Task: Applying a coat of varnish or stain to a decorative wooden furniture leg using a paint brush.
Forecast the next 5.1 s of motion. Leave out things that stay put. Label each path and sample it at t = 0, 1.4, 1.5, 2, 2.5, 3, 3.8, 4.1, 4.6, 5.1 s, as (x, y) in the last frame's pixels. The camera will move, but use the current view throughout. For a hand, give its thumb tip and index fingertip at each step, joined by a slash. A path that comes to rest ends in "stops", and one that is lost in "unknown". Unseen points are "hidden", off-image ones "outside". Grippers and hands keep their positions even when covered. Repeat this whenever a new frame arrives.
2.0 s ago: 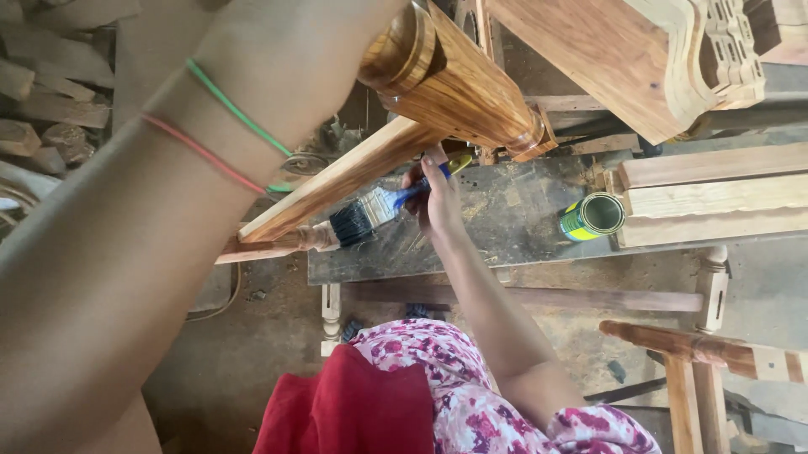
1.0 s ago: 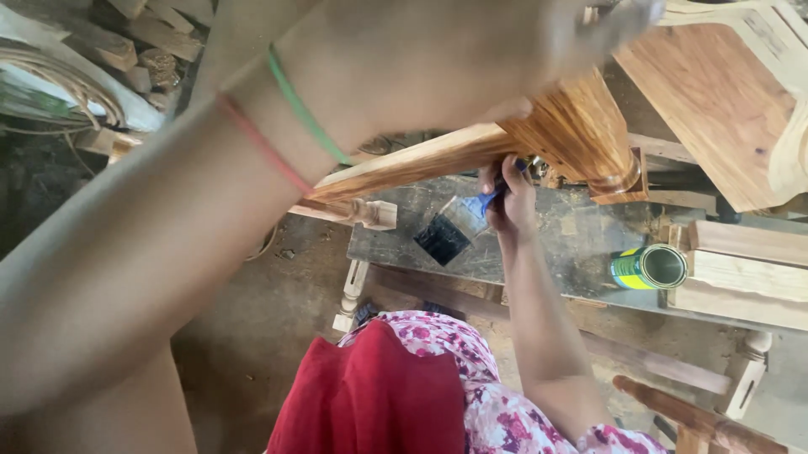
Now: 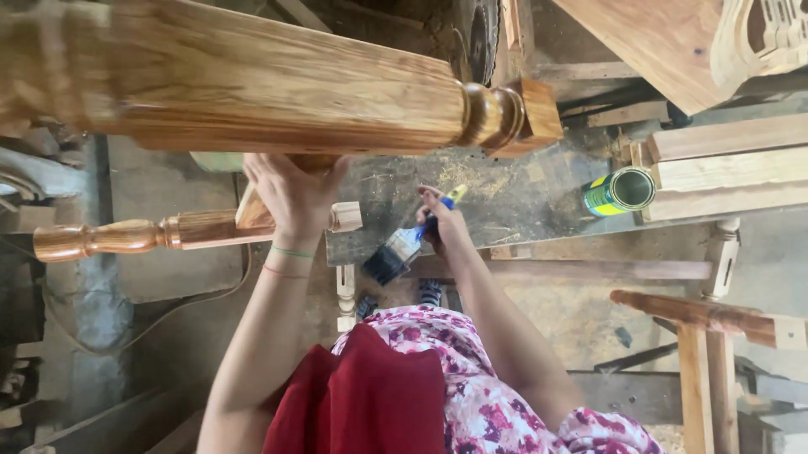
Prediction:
blue-handled paint brush: (417, 235) (731, 243) (752, 241) outside outside outside outside (670, 132) (414, 124) (415, 155)
wooden frame with two turned legs and a crossbar: (284, 177) (430, 173) (436, 177) (515, 160) (535, 159) (527, 163) (538, 162) (521, 156) (532, 156) (519, 154)
left hand: (352, 160)/(267, 123) (325, 162)/(268, 166) (330, 170)/(310, 157) (394, 169)/(391, 155) (409, 169)/(404, 156) (406, 175)/(397, 170) (506, 200)/(494, 154) (502, 203)/(499, 152) (433, 148)/(439, 131) (420, 168)/(428, 166)
right hand: (427, 192)/(419, 190) outside/(779, 164) outside outside outside outside outside (742, 111)/(712, 123) (430, 119)/(447, 112) (441, 151)/(465, 143)

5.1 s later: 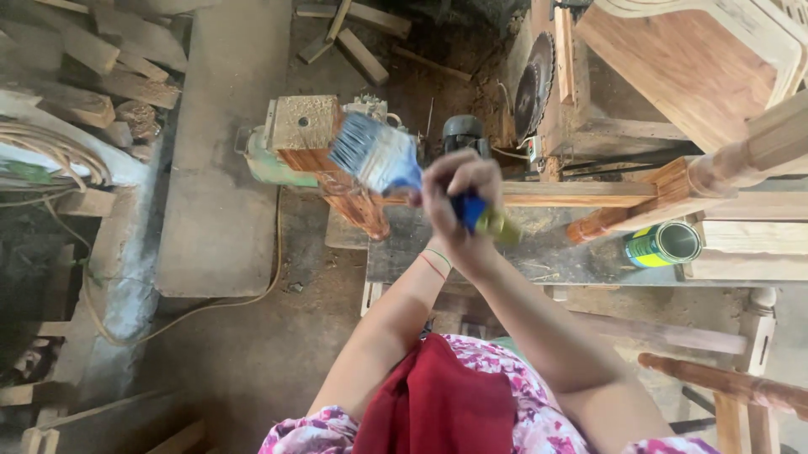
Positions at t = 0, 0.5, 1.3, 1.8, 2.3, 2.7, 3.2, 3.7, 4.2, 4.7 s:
blue-handled paint brush: (414, 179) (337, 214) (396, 184) (368, 217) (433, 160) (468, 97) (385, 132) (382, 225) (419, 153) (409, 162)
left hand: (417, 194)/(425, 194) (467, 234)/(484, 183) (476, 205)/(484, 180) (472, 238)/(484, 186) (491, 214)/(480, 190) (470, 238)/(474, 196) (484, 234)/(477, 194) (467, 231)/(478, 190) (467, 228)/(471, 190) (457, 200)/(451, 179)
right hand: (439, 178)/(462, 174) (344, 246)/(344, 251) (399, 219)/(409, 217) (385, 257)/(387, 254) (465, 121)/(469, 121) (525, 93)/(494, 94) (396, 121)/(390, 122) (395, 235)/(400, 222) (420, 166)/(425, 154) (413, 162)/(416, 161)

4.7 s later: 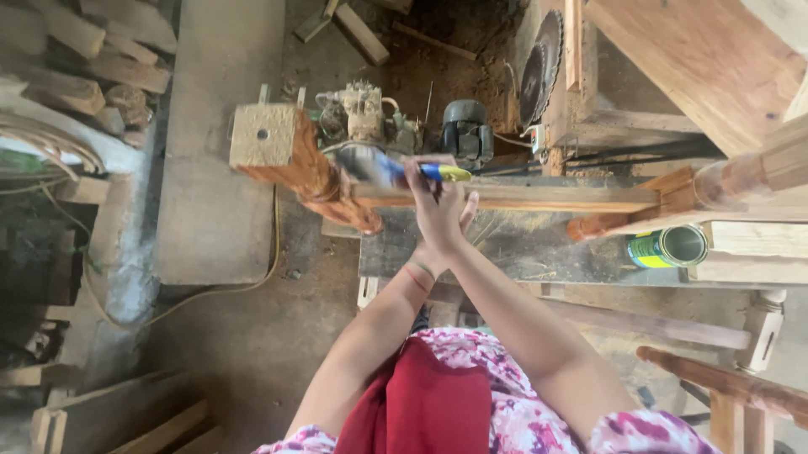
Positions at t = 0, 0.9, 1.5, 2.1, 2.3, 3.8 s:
blue-handled paint brush: (398, 170) (373, 220) (690, 304) (736, 264) outside (764, 251)
wooden frame with two turned legs and a crossbar: (505, 198) (515, 193) (519, 206) (521, 207) (520, 206) (533, 203)
left hand: (454, 203)/(447, 180) (470, 227)/(485, 183) (477, 242)/(471, 187) (493, 238)/(489, 183) (489, 235)/(489, 181) (521, 186)/(496, 160)
right hand: (402, 171)/(405, 168) (385, 269)/(380, 260) (667, 306)/(693, 326) (699, 295)/(720, 297) (765, 303)/(786, 302) (791, 255)/(776, 260)

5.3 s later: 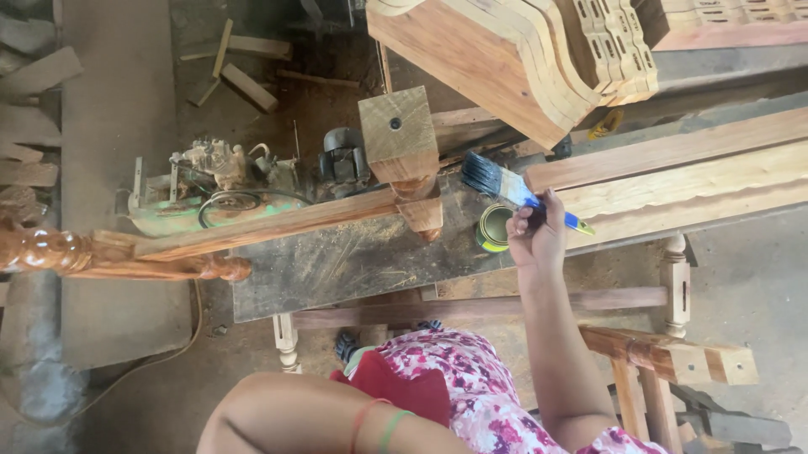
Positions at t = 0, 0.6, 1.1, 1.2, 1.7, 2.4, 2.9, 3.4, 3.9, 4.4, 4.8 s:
blue-handled paint brush: (526, 198) (523, 164) (517, 136) (525, 117) (482, 128) (494, 141) (484, 135) (481, 126) (494, 129) (503, 170) (511, 166)
wooden frame with two turned legs and a crossbar: (268, 227) (268, 227) (328, 206) stops
right hand: (553, 191)/(542, 197) (558, 152)/(545, 162) (537, 119)/(535, 132) (543, 105)/(535, 120) (503, 109)/(495, 122) (517, 122)/(514, 136) (506, 121)/(499, 134) (502, 108)/(495, 124) (509, 110)/(504, 124) (526, 150)/(518, 160) (537, 143)/(532, 152)

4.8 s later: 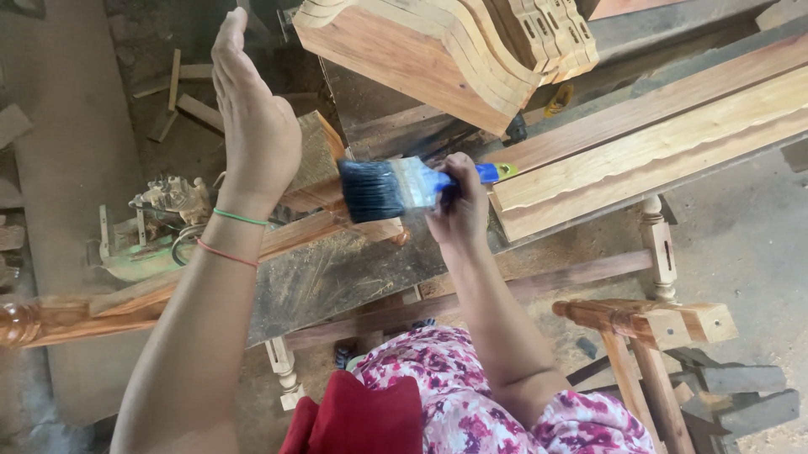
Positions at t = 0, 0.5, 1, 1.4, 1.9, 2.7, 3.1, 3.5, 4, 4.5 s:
blue-handled paint brush: (434, 182) (423, 189) (434, 176) (416, 220) (405, 231) (399, 293) (475, 266) (362, 311) (378, 264) (324, 292)
wooden frame with two turned legs and a crossbar: (266, 243) (269, 245) (270, 243) (266, 242) (263, 250) (169, 291) (150, 284) (140, 285) (140, 285) (150, 285)
left hand: (261, 96)/(239, 19) (264, 96)/(243, 19) (261, 95)/(241, 19) (257, 97)/(244, 18) (256, 99)/(243, 31) (256, 94)/(239, 33) (258, 87)/(220, 11) (269, 91)/(232, 12) (264, 86)/(226, 18) (269, 86)/(235, 23)
right hand: (456, 155)/(453, 164) (444, 169)/(443, 180) (445, 153)/(445, 164) (433, 205)/(433, 215) (408, 242)/(415, 234) (409, 288)/(417, 286) (484, 266)/(490, 267) (369, 339)/(362, 328) (380, 290)/(367, 276) (345, 323)/(332, 321)

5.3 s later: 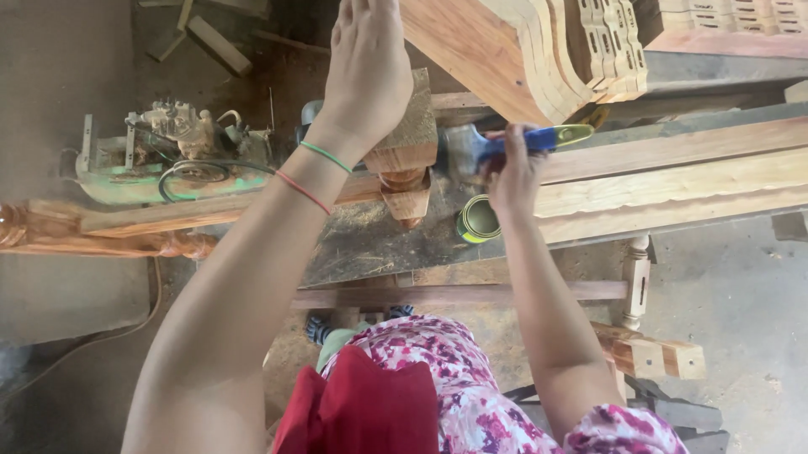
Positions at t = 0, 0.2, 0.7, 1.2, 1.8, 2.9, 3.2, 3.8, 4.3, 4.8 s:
blue-handled paint brush: (499, 146) (509, 137) (456, 248) (503, 151) (468, 117) (481, 191) (505, 169) (488, 213) (438, 189) (399, 157)
wooden frame with two turned legs and a crossbar: (230, 208) (234, 208) (230, 214) (246, 208) (256, 208) (340, 196) (337, 197) (237, 216) (195, 241) (144, 249)
left hand: (386, 36)/outside (382, 33)/outside (383, 34)/outside (390, 37)/outside (397, 45)/outside (382, 46)/outside (383, 44)/outside (387, 39)/outside (416, 21)/(448, 39) (343, 44)/(418, 52)
right hand: (520, 125)/(514, 128) (536, 121)/(534, 127) (468, 243)/(480, 254) (528, 130)/(534, 139) (473, 83)/(481, 92) (504, 185)/(512, 191) (518, 173)/(528, 181) (511, 207)/(520, 211) (436, 140)/(438, 158) (374, 93)/(385, 122)

